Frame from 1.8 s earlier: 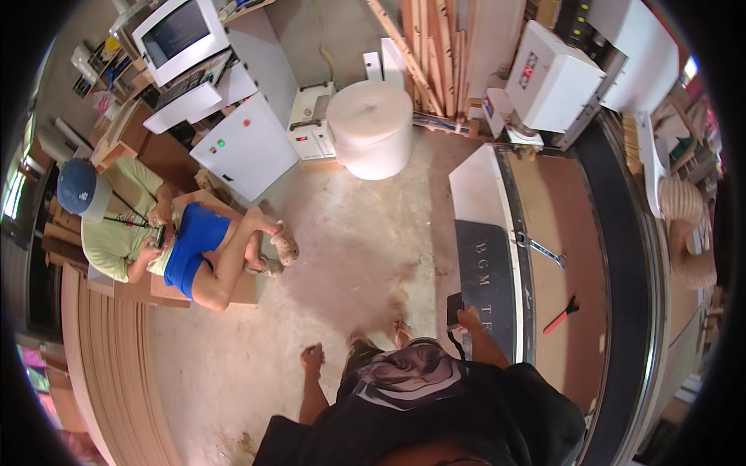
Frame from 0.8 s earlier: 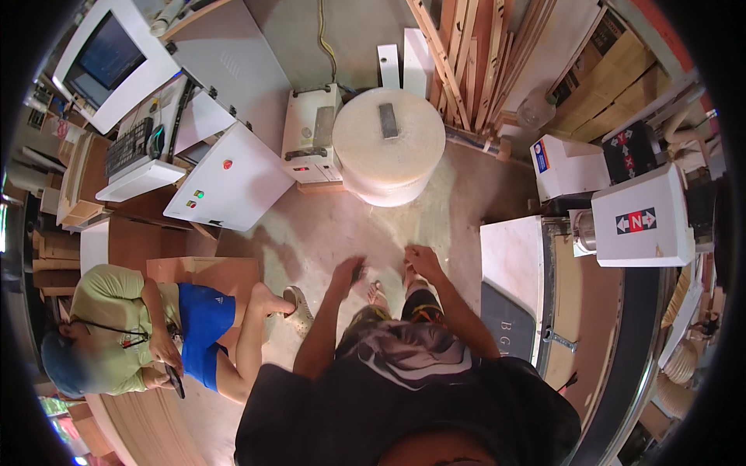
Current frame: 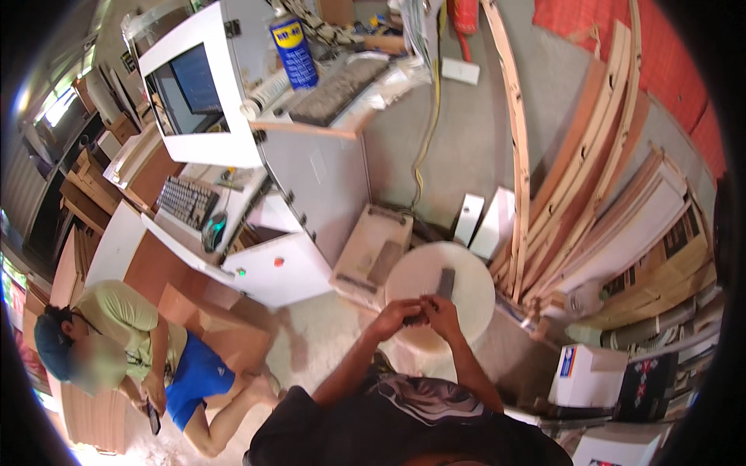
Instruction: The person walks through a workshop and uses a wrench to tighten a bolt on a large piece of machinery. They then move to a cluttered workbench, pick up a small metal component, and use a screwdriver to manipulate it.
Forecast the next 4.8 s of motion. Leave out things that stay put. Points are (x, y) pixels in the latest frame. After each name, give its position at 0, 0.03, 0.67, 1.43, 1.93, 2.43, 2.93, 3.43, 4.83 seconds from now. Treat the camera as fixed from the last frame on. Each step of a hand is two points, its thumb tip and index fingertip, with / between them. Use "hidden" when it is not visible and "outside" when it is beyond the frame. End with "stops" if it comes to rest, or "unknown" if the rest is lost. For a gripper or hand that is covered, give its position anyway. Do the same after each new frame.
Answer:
black collet nut: (414, 318) (410, 311) (372, 291) (333, 268) (372, 242) (363, 256) (391, 239) (493, 286) outside
small slotted metal collet: hidden hidden hidden hidden hidden (348, 31) (435, 101) (521, 300) hidden
left hand: (416, 308)/(426, 310) (410, 306)/(419, 305) (342, 280)/(346, 286) (329, 254)/(337, 265) (365, 226)/(379, 239) (363, 236)/(376, 250) (384, 222)/(401, 234) (491, 268)/(504, 286) outside
right hand: (425, 303)/(422, 301) (424, 295)/(422, 294) (369, 34)/(368, 26) (330, 51)/(333, 47) (331, 51)/(336, 46) (358, 38)/(350, 22) (432, 114)/(435, 95) (513, 305)/(530, 294) outside

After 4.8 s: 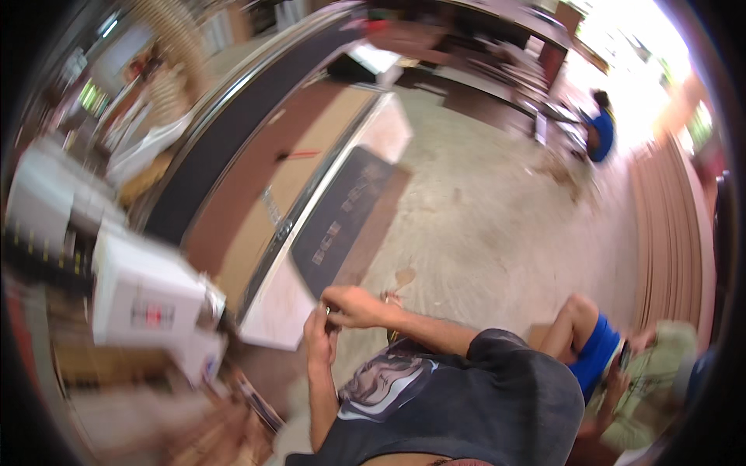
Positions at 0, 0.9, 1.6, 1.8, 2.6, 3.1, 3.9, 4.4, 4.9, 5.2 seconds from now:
silver open-end wrench: (273, 210) (273, 210) (268, 213) (271, 201) (324, 125) (319, 115) (323, 133) (323, 126) (329, 115) (345, 103)
black collet nut: (329, 312) (267, 247) (237, 234) (246, 209) (326, 151) (324, 151) hidden hidden (329, 139) (337, 137)
left hand: (321, 307)/(333, 304) (261, 237)/(265, 236) (232, 226)/(234, 225) (241, 201)/(243, 203) (315, 146)/(325, 141) (311, 147)/(320, 140) (314, 138)/(322, 136) (314, 136)/(323, 132) (316, 135)/(327, 129) (327, 133)/(338, 128)
right hand: (330, 316)/(330, 304) (291, 227)/(293, 219) (277, 233)/(281, 236) (278, 212)/(283, 218) (345, 143)/(335, 127) (340, 134)/(328, 115) (343, 147)/(330, 135) (345, 139)/(331, 128) (348, 135)/(337, 119) (353, 125)/(356, 113)

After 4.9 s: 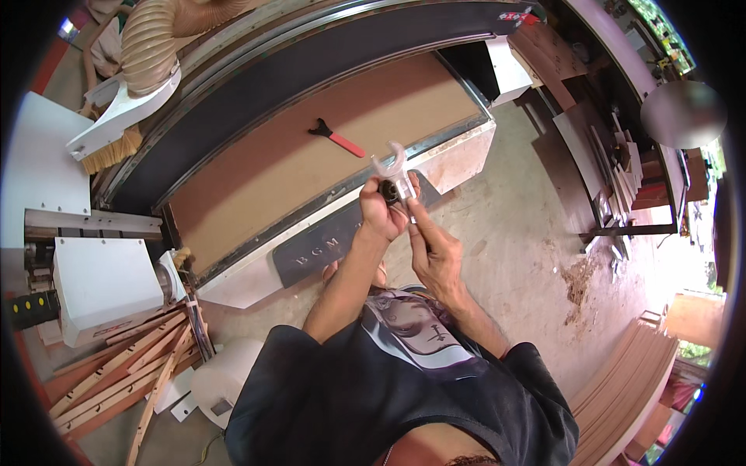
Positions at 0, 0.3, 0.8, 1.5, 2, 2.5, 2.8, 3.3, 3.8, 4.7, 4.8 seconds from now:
silver open-end wrench: (406, 193) (435, 182) (436, 208) (415, 220) (414, 218) (418, 189) (444, 188) (418, 223) (419, 207) (440, 189) (434, 196)
black collet nut: (388, 191) (400, 199) (408, 233) hidden hidden hidden (411, 211) (395, 203) (390, 201) (391, 195) (389, 194)
left hand: (374, 170)/(394, 176) (390, 184)/(410, 185) (414, 208)/(424, 215) (405, 220)/(416, 232) (406, 216)/(416, 224) (402, 185)/(441, 184) (397, 184)/(423, 191) (363, 184)/(413, 182) (362, 184)/(401, 176) (364, 178)/(393, 160) (362, 177)/(393, 162)
right hand: (412, 231)/(414, 201) (428, 223)/(447, 196) (427, 234)/(439, 224) (413, 249)/(422, 232) (418, 246)/(426, 233) (420, 218)/(427, 201) (443, 209)/(450, 185) (416, 241)/(429, 206) (422, 241)/(434, 200) (435, 224)/(452, 174) (432, 226)/(447, 176)

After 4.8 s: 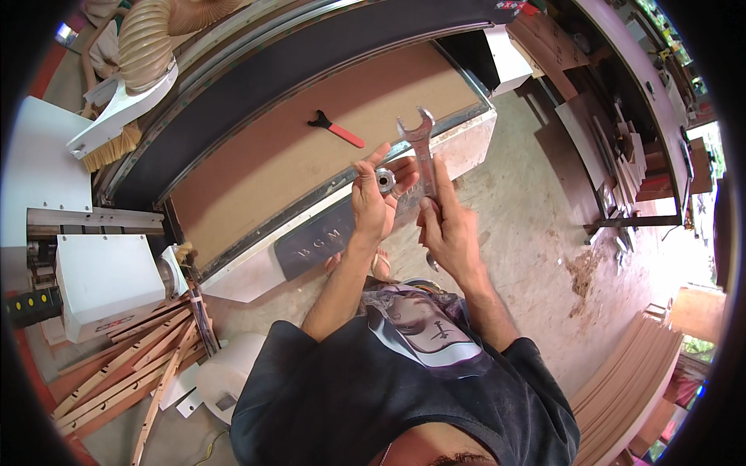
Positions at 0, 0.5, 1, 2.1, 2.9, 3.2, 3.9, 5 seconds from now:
silver open-end wrench: (428, 181) (406, 195) (378, 151) (237, 407) outside outside outside outside
red-handled collet spanner: (337, 129) (337, 129) (335, 121) (248, 407) outside outside outside outside
black collet nut: (384, 179) (334, 220) hidden (359, 418) (351, 416) (348, 431) hidden (248, 412)
left hand: (356, 163)/(388, 148) (342, 209)/(347, 209) (342, 371)/(344, 373) (357, 423)/(356, 414) (350, 414)/(352, 411) (346, 426)/(348, 426) (304, 441)/(307, 438) (273, 407)/(274, 408)
right hand: (426, 210)/(440, 160) (390, 201)/(397, 193) (343, 135)/(349, 118) (248, 413)/(247, 408) outside outside outside (254, 365)/(256, 363)

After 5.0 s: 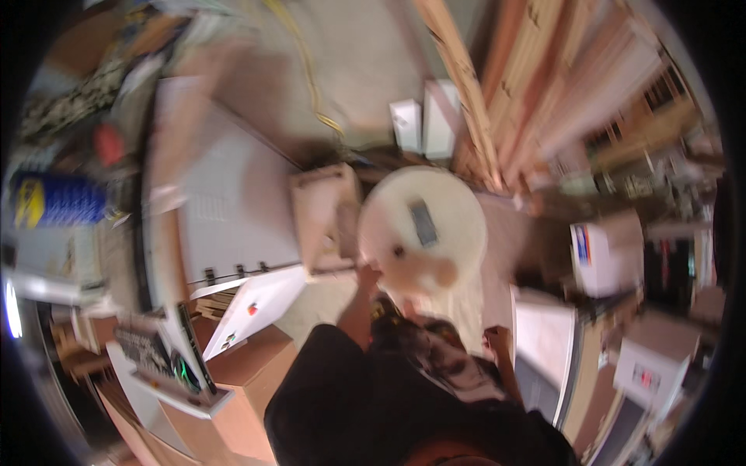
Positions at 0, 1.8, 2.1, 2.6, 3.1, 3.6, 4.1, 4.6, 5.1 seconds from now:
clear plastic router bit case: hidden hidden hidden hidden hidden hidden (86, 56) (368, 97) (474, 148)
left hand: (387, 275)/(376, 263) (320, 298)/(318, 297) (322, 310)/(320, 310) (324, 312)/(323, 312) (321, 309)/(319, 308) (320, 292)/(319, 291) (320, 270)/(319, 268) (380, 200)/(318, 121) (459, 180)/(412, 86)
right hand: (485, 332)/(485, 332) (146, 38)/(138, 42) (123, 66)/(121, 67) (105, 71)/(96, 72) (147, 43)/(132, 61) (157, 38)/(133, 61) (110, 34)/(103, 26) (422, 81)/(407, 38) (533, 162)/(534, 111)

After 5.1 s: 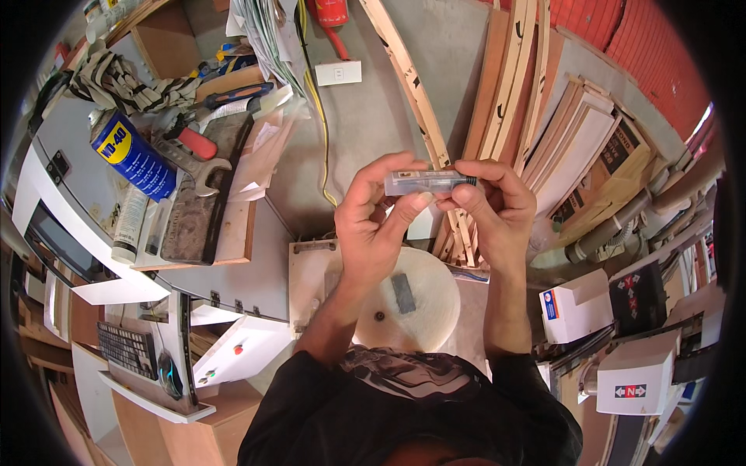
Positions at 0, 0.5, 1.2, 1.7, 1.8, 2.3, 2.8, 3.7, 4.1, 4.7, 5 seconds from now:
clear plastic router bit case: (429, 182) (356, 158) (220, 109) (215, 119) (215, 119) (215, 119) (215, 119) (215, 119) hidden hidden hidden
bunch of plastic router bit cases: hidden hidden hidden hidden hidden hidden hidden (246, 100) (376, 210) (418, 225) (411, 222)
left hand: (423, 197)/(404, 156) (363, 231)/(338, 194) (198, 286)/(186, 269) (202, 292)/(195, 285) (205, 291)/(200, 286) (207, 295)/(208, 285) (201, 274)/(198, 277) (215, 331)/(198, 320) (391, 228)/(380, 193) (413, 228)/(423, 201) (410, 227)/(421, 198)
right hand: (458, 188)/(459, 166) (375, 174)/(373, 141) (228, 94)/(220, 82) (229, 96)/(216, 90) (227, 87)/(216, 82) (222, 74)/(209, 68) (212, 69)/(213, 67) (267, 117)/(268, 87) (399, 230)/(410, 206) (438, 252)/(446, 226) (430, 254)/(443, 227)

